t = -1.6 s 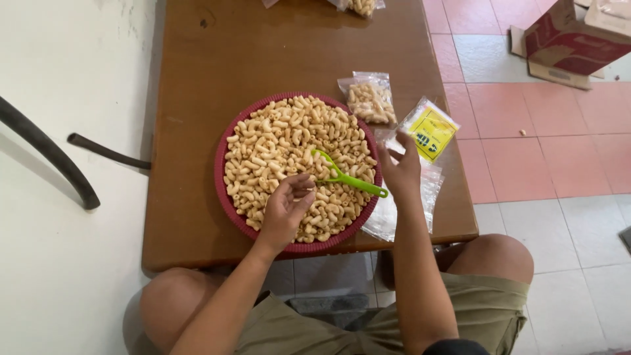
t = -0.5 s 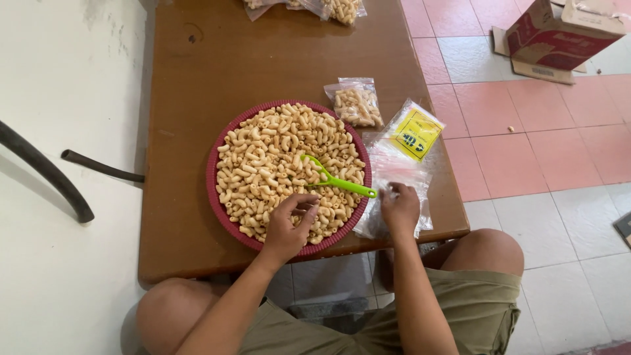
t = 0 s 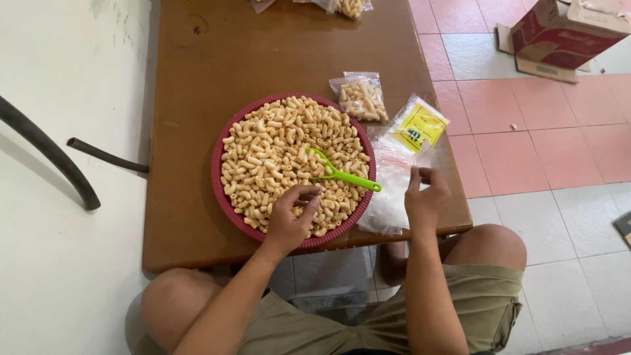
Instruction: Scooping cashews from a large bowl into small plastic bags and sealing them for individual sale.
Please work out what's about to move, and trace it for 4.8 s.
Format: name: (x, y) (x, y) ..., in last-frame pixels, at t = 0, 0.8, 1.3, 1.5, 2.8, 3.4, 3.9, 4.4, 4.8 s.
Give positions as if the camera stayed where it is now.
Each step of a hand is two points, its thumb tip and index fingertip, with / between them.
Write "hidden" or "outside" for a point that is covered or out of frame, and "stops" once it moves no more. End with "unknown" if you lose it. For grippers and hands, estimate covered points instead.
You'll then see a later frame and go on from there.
small clear zip bag: (420, 160) (416, 159) (377, 164) (319, 198) (298, 182) (298, 188) (311, 195) (311, 203) (298, 196)
left hand: (321, 198)/(321, 190) (317, 197)/(317, 188) (320, 195)/(312, 174) (321, 198)/(299, 165) (307, 196)/(291, 205) (278, 188)/(271, 201) (289, 212)/(304, 195) (327, 218)/(315, 176) (315, 200)/(291, 173)
right hand: (413, 169)/(417, 172) (399, 168)/(411, 169) (380, 168)/(376, 167) (333, 196)/(319, 192) (320, 186)/(313, 183) (324, 188)/(328, 179) (328, 188)/(332, 194) (326, 192)/(327, 177) (313, 185)/(324, 175)

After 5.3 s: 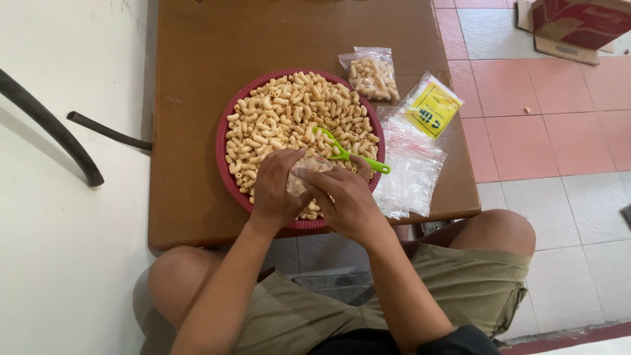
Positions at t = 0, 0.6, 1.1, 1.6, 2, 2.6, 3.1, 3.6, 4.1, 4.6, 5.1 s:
small clear zip bag: (307, 177) (305, 178) (302, 175) (294, 167) (296, 167) (296, 168) (297, 167) (297, 167) (298, 167) (297, 164) (293, 162)
green plastic scoop: (347, 155) (347, 155) (347, 155) (345, 155) (348, 150) (356, 143) (359, 144) (365, 148) (369, 154) (375, 141) (354, 147)
left hand: (314, 179)/(304, 152) (316, 183)/(309, 152) (300, 184)/(301, 144) (306, 173)/(282, 143) (310, 174)/(287, 145) (311, 173)/(287, 145) (310, 174)/(288, 144) (311, 174)/(286, 144) (311, 174)/(288, 144) (311, 173)/(285, 140) (306, 172)/(280, 138)
right hand: (312, 188)/(303, 182) (296, 199)/(303, 195) (301, 196)/(307, 193) (362, 165)/(371, 151) (363, 162)/(374, 146) (387, 142)/(388, 136) (400, 140)/(398, 138) (412, 137)/(403, 140) (420, 135)/(410, 144) (439, 144)/(431, 139) (416, 175)/(413, 153)

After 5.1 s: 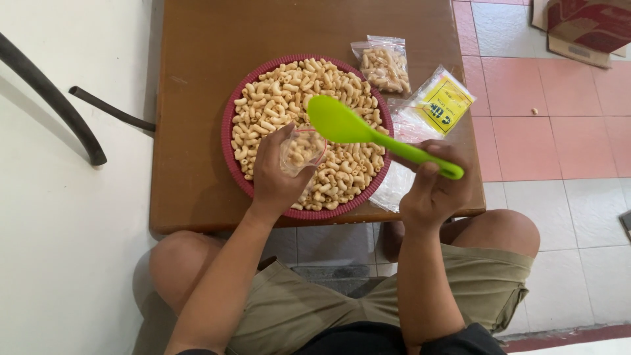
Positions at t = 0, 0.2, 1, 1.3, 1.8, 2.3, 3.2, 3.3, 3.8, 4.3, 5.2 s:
green plastic scoop: (376, 137) (388, 128) (374, 137) (382, 133) (385, 132) (363, 137) (382, 135) (383, 137) (383, 141) (371, 140) (367, 139)
right hand: (434, 170)/(431, 147) (436, 148)/(433, 136) (418, 138)/(413, 139) (432, 135)/(424, 136) (443, 160)/(440, 144) (394, 138)/(391, 137) (426, 137)/(422, 136) (428, 137)/(422, 139) (435, 134)/(426, 138) (436, 164)/(432, 147) (403, 138)/(401, 136)

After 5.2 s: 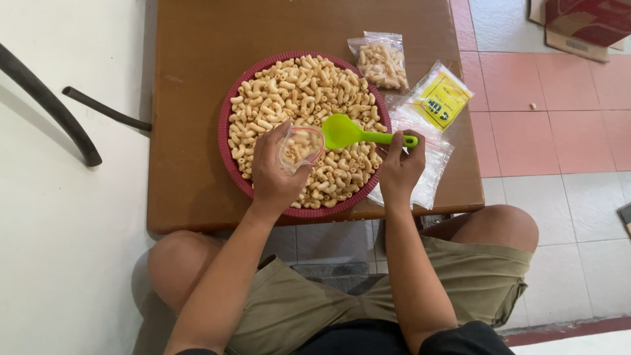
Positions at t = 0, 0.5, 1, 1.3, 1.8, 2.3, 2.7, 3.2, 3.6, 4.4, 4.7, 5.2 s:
green plastic scoop: (365, 136) (357, 133) (351, 135) (359, 138) (386, 122) (369, 129) (374, 136) (362, 140) (369, 137) (356, 136) stops
left hand: (314, 157)/(289, 126) (312, 156)/(287, 124) (313, 156)/(287, 124) (312, 156)/(286, 123) (312, 156)/(287, 124) (314, 155)/(286, 124) (310, 155)/(283, 123) (309, 152)/(275, 118) stops
right hand: (401, 134)/(399, 132) (388, 135)/(388, 131) (385, 138)/(382, 135) (400, 137)/(396, 137) (444, 139)/(437, 132) (431, 161)/(424, 145) (405, 132)/(405, 131) (402, 134)/(396, 135) (412, 135)/(407, 135) (390, 140)/(389, 134) (387, 140)/(386, 135) (390, 136)/(389, 134)

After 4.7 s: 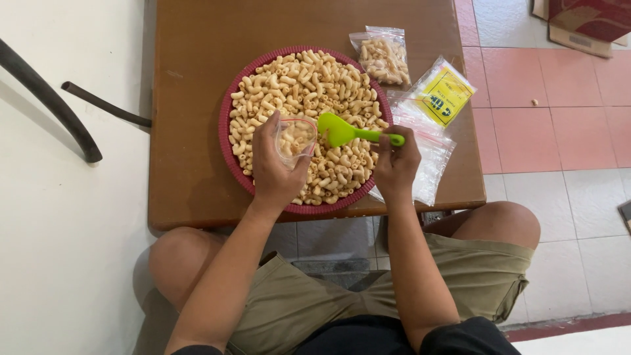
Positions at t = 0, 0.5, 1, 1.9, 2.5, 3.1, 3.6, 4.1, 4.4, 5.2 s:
green plastic scoop: (358, 133) (357, 129) (357, 133) (367, 126) (366, 125) (354, 132) (361, 131) (376, 126) (379, 123) (357, 132)
right hand: (388, 135)/(388, 130) (392, 131)/(391, 129) (396, 133)/(392, 133) (428, 155)/(424, 140) (394, 132)/(394, 127) (388, 135)/(387, 130) (397, 134)/(395, 130) (422, 130)/(417, 129) (447, 148)/(441, 133) (387, 131)/(386, 127)

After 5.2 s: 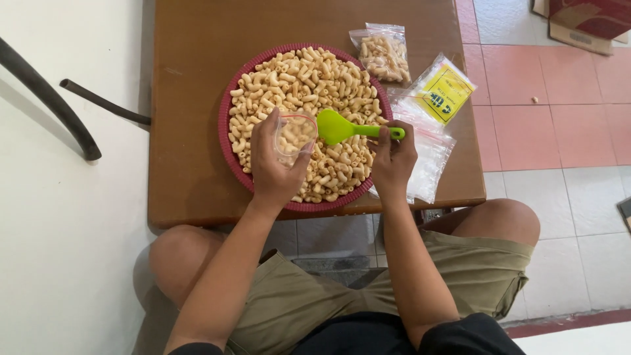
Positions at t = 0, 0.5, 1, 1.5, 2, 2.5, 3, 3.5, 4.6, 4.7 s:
green plastic scoop: (357, 129) (352, 132) (361, 129) (386, 116) (390, 109) (351, 130) (347, 130) (350, 131) (386, 114) (385, 116)
right hand: (387, 129)/(387, 125) (384, 133)/(382, 129) (399, 128)/(397, 126) (447, 135)/(439, 126) (441, 136)/(440, 120) (383, 130)/(381, 127) (375, 132)/(376, 129) (382, 132)/(381, 128) (447, 130)/(438, 122) (455, 139)/(447, 128)

